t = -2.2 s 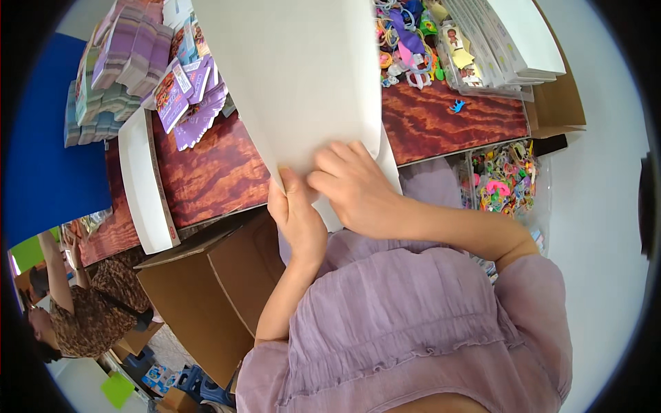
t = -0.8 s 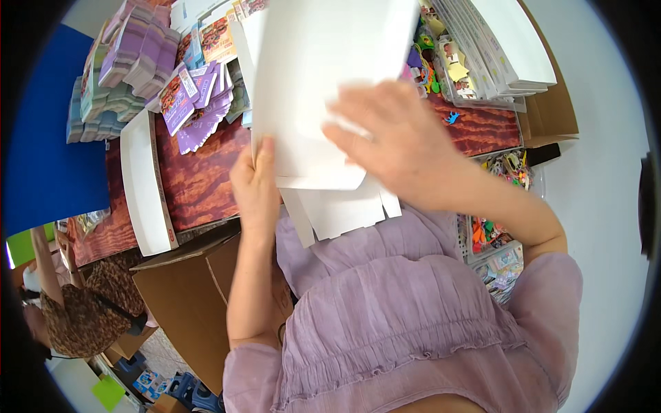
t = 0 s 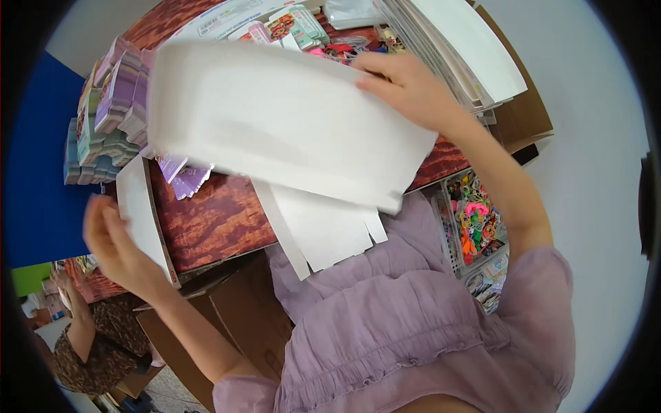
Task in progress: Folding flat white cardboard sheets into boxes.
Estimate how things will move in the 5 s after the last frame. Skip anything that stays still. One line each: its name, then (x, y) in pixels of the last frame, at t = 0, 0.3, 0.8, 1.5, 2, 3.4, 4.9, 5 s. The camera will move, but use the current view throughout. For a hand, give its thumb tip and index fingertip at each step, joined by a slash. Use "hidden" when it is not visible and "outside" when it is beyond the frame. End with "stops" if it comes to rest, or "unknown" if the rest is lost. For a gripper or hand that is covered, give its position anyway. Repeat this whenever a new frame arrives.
white cardboard box tray: (284, 124) (305, 150) (299, 155) (285, 140) (287, 138) (284, 148) (217, 120) (238, 107)
left hand: (122, 206)/(105, 192) (285, 240)/(285, 216) (285, 247)/(292, 228) (301, 235)/(301, 227) (299, 234)/(301, 227) (307, 238)/(303, 234) (242, 221)/(255, 212) (253, 220)/(254, 213)
right hand: (355, 91)/(355, 86) (349, 155)/(347, 139) (388, 207)/(368, 198) (354, 212)/(353, 203) (369, 230)/(356, 221) (338, 234)/(331, 229) (311, 211)/(308, 201) (312, 212)/(311, 206)

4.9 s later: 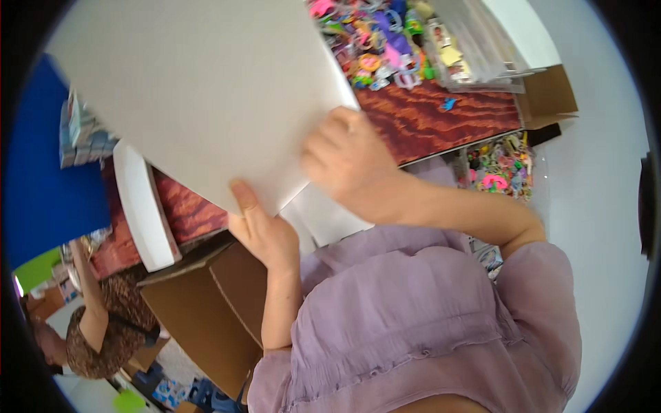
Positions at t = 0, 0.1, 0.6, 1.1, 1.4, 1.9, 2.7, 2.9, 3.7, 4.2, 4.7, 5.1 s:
white cardboard box tray: (207, 77) (231, 61) (265, 32) outside outside outside (510, 15) stops
white cardboard box blank: (325, 220) (325, 220) (325, 220) (325, 220) (325, 220) (325, 220) (299, 115) (298, 121) (297, 103) (298, 105) (290, 99) (288, 103)
left hand: (239, 187)/(256, 176) (253, 186)/(255, 177) (281, 164)/(277, 138) (456, 89)/(434, 65) (504, 67)/(466, 36) (487, 85)/(461, 31) (274, 225)/(289, 201) (286, 231)/(302, 209) (314, 200)/(308, 195) (305, 222)/(310, 198) (315, 209)/(310, 197) (321, 209)/(311, 207)
right hand: (317, 174)/(313, 163) (318, 176)/(317, 169) (356, 175)/(348, 162) (556, 60)/(546, 46) (522, 83)/(512, 62) (528, 72)/(524, 63) (395, 198)/(385, 189) (397, 198)/(387, 189) (372, 185)/(367, 178) (379, 190)/(356, 179) (359, 185)/(359, 176) (358, 189)/(342, 151)

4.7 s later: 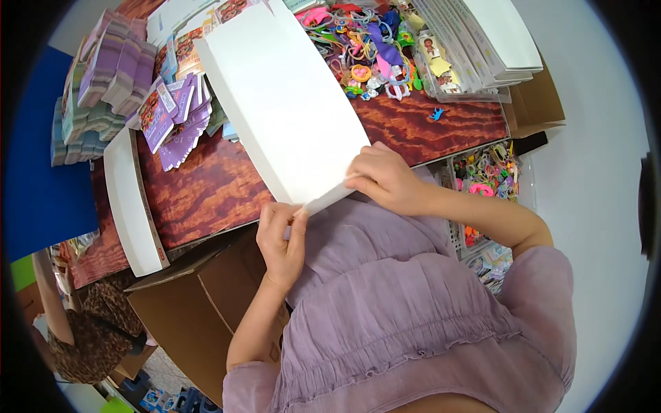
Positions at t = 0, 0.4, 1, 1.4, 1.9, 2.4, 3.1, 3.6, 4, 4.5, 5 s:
white cardboard box blank: (284, 106) (282, 110) (286, 115) (293, 117) (293, 112) (284, 126) (284, 103) (259, 109) (268, 109) (311, 99) (279, 162)
left hand: (305, 216)/(300, 204) (311, 216)/(302, 214) (311, 227)/(309, 223) (312, 225)/(304, 216) (316, 226)/(317, 215) (292, 218)/(284, 203) (270, 215)/(291, 206) (253, 213)/(274, 201) (253, 213)/(271, 194) (246, 197)/(261, 201) (127, 229)/(151, 180)
right hand: (349, 192)/(349, 184) (349, 197)/(334, 158) (378, 195)/(369, 185) (368, 210)/(362, 192) (355, 207)/(356, 191) (347, 234)/(338, 228) (325, 233)/(310, 231) (343, 205)/(336, 198) (347, 203)/(338, 202) (352, 207)/(325, 184) (329, 112)/(323, 108)

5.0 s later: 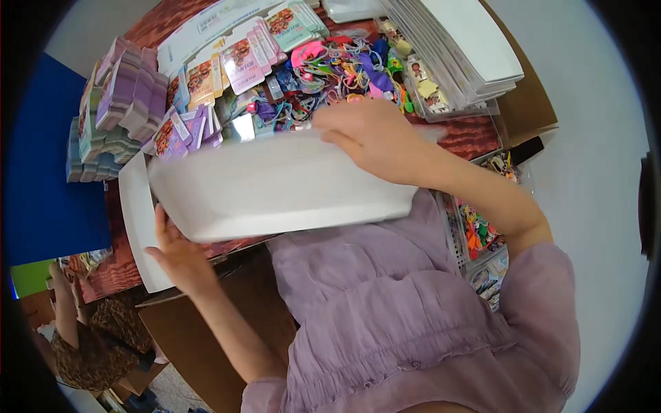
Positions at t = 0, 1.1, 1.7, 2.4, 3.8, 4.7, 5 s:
white cardboard box blank: (284, 186) (316, 155) (291, 141) (292, 138) (293, 144) (260, 149) (257, 130)
left hand: (142, 244)/(166, 201) (319, 255)/(335, 235) (307, 229)/(307, 223) (300, 243)/(306, 226) (307, 236)/(300, 227) (279, 234)/(279, 219) (270, 224)/(291, 208)
right hand: (326, 137)/(321, 135) (418, 194)/(393, 185) (357, 212)/(357, 202) (377, 217)/(361, 209) (353, 213)/(345, 200) (335, 251)/(326, 244) (324, 238)/(311, 232)

